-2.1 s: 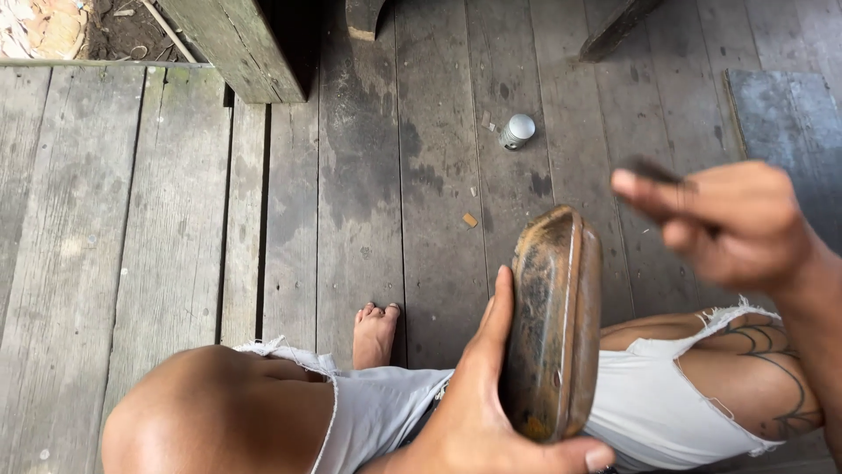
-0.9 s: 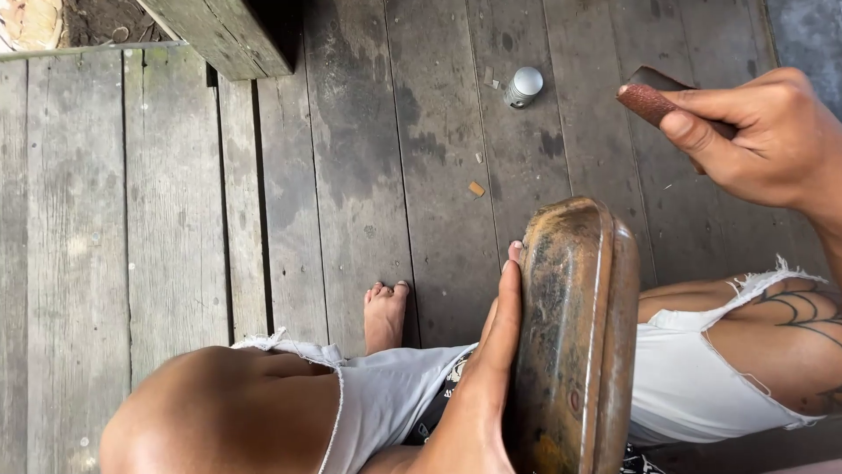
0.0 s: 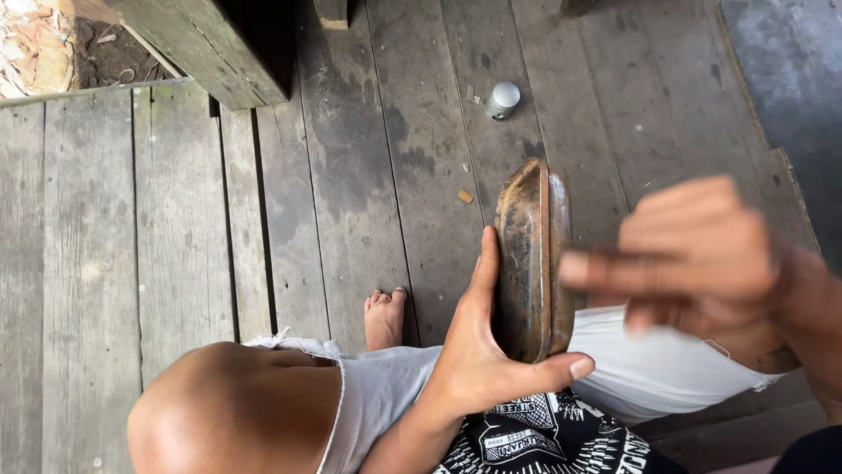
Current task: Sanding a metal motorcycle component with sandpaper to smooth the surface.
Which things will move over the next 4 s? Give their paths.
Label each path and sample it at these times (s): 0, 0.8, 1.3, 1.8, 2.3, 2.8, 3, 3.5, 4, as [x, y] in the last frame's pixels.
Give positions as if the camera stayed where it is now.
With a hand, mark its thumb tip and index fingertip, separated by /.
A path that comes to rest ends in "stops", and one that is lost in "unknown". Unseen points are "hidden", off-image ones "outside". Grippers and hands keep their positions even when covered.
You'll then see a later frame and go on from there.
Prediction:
rusty metal muffler: [533, 261] [541, 280] [539, 280] [531, 278] [536, 279] [541, 281] [539, 284] [545, 289] [539, 283]
folded reddish-brown sandpaper: [608, 271] [596, 328] [575, 287] [585, 310] [578, 336] [567, 368] [584, 206] [579, 277] [570, 295]
left hand: [573, 367]/[495, 227] [576, 386]/[508, 240] [570, 388]/[506, 246] [567, 378]/[510, 242] [570, 377]/[518, 244] [573, 387]/[518, 244] [571, 386]/[516, 248] [576, 391]/[515, 247] [573, 391]/[509, 245]
right hand: [620, 316]/[572, 263] [601, 334]/[557, 291] [580, 332]/[540, 291] [593, 348]/[548, 297] [592, 363]/[546, 313] [580, 390]/[533, 342] [584, 257]/[548, 225] [581, 315]/[545, 268] [578, 329]/[539, 281]

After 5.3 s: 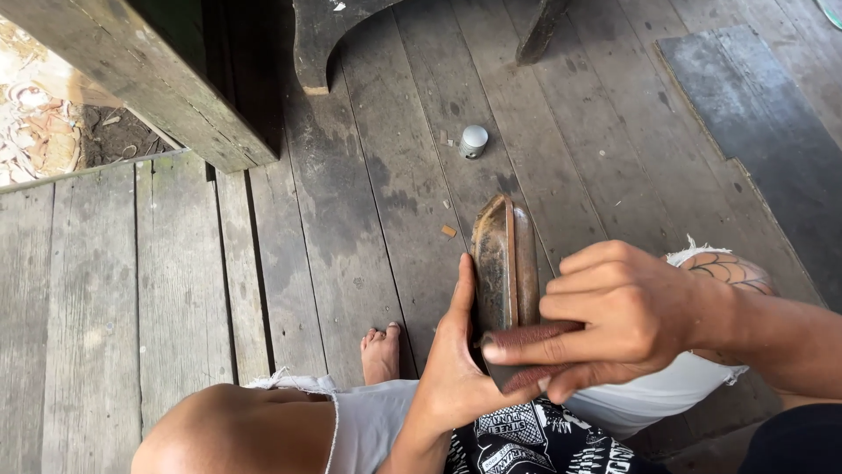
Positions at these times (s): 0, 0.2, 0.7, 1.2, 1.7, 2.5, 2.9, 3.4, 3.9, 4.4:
folded reddish-brown sandpaper: [526, 357] [533, 210] [520, 274] [524, 246] [518, 289] [522, 313] [523, 319] [528, 250] [531, 257] [536, 318]
right hand: [534, 371]/[493, 325] [537, 265]/[503, 228] [537, 312]/[495, 270] [534, 280]/[495, 243] [534, 315]/[491, 288] [534, 333]/[495, 301] [536, 345]/[497, 309] [540, 298]/[503, 266] [542, 294]/[506, 262] [553, 342]/[508, 309]

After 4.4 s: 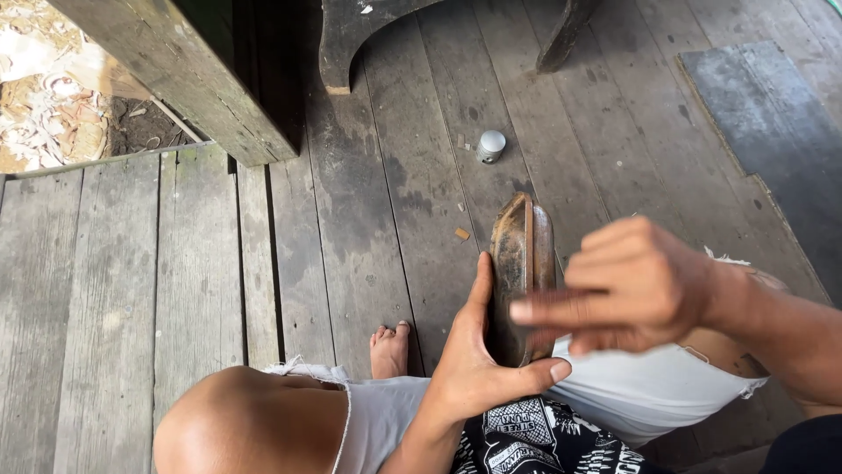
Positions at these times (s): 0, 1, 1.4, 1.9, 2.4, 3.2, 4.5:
folded reddish-brown sandpaper: [550, 316] [543, 281] [539, 285] [546, 242] [538, 288] [542, 246] [548, 254]
right hand: [566, 340]/[522, 306] [555, 318]/[515, 284] [551, 321]/[512, 286] [552, 285]/[518, 250] [550, 313]/[513, 282] [548, 275]/[516, 252] [545, 297]/[516, 281]

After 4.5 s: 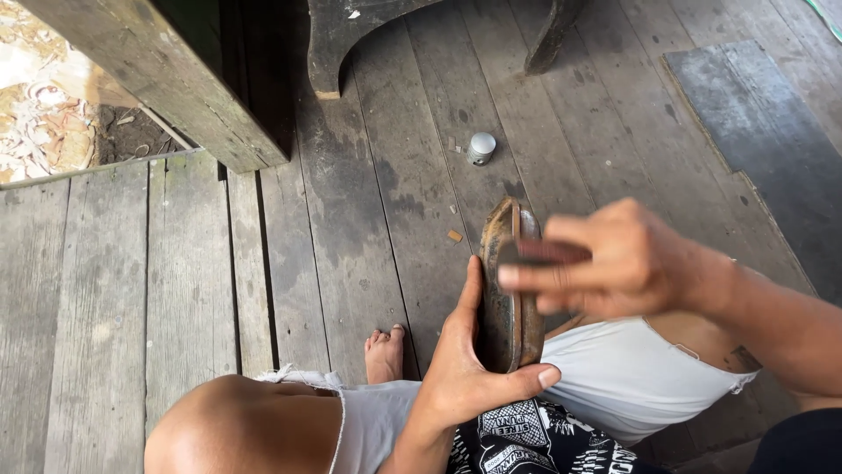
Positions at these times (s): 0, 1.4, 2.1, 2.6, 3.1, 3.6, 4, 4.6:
folded reddish-brown sandpaper: [539, 254] [539, 238] [539, 240] [551, 284] [546, 260] [544, 288] [542, 258] [538, 265]
right hand: [538, 297]/[508, 281] [544, 282]/[511, 266] [547, 303]/[509, 240] [561, 299]/[523, 281] [546, 298]/[520, 272] [542, 320]/[519, 286] [540, 295]/[520, 268] [542, 301]/[517, 276]

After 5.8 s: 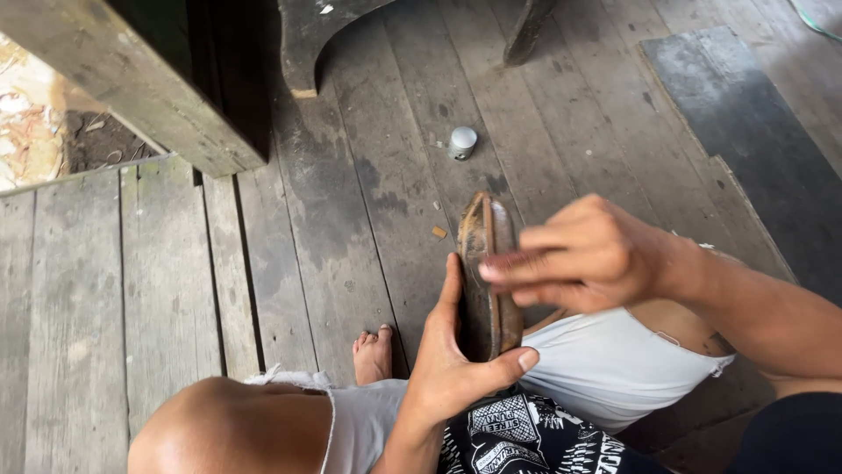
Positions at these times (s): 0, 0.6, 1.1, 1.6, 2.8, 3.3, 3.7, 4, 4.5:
folded reddish-brown sandpaper: [513, 269] [521, 264] [522, 275] [526, 279] [523, 278] [533, 256] [534, 259] [524, 258] [517, 272]
left hand: [522, 359]/[468, 254] [525, 360]/[468, 255] [529, 360]/[470, 254] [531, 360]/[474, 252] [535, 372]/[466, 254] [534, 371]/[470, 254] [530, 366]/[467, 250] stops
right hand: [517, 304]/[490, 282] [524, 303]/[497, 276] [527, 309]/[500, 283] [533, 316]/[511, 296] [524, 298]/[495, 275] [528, 288]/[501, 259] [538, 282]/[501, 248] [524, 287]/[502, 252] [517, 291]/[496, 268]

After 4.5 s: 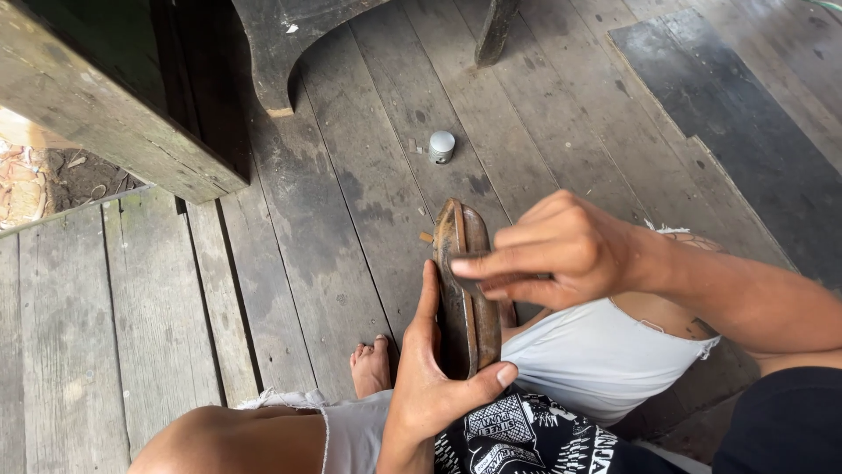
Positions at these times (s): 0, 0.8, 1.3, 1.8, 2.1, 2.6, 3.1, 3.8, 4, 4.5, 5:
folded reddish-brown sandpaper: [484, 275] [477, 281] [485, 302] [478, 271] [480, 273] [481, 278] [482, 274] [480, 265] [484, 307] [488, 265] [486, 265]
right hand: [487, 294]/[463, 273] [476, 297]/[455, 275] [480, 310]/[454, 286] [476, 285]/[454, 264] [474, 287]/[454, 266] [477, 294]/[455, 274] [479, 291]/[456, 269] [478, 282]/[454, 264] [482, 310]/[456, 287] [479, 277]/[456, 256] [478, 280]/[455, 257]

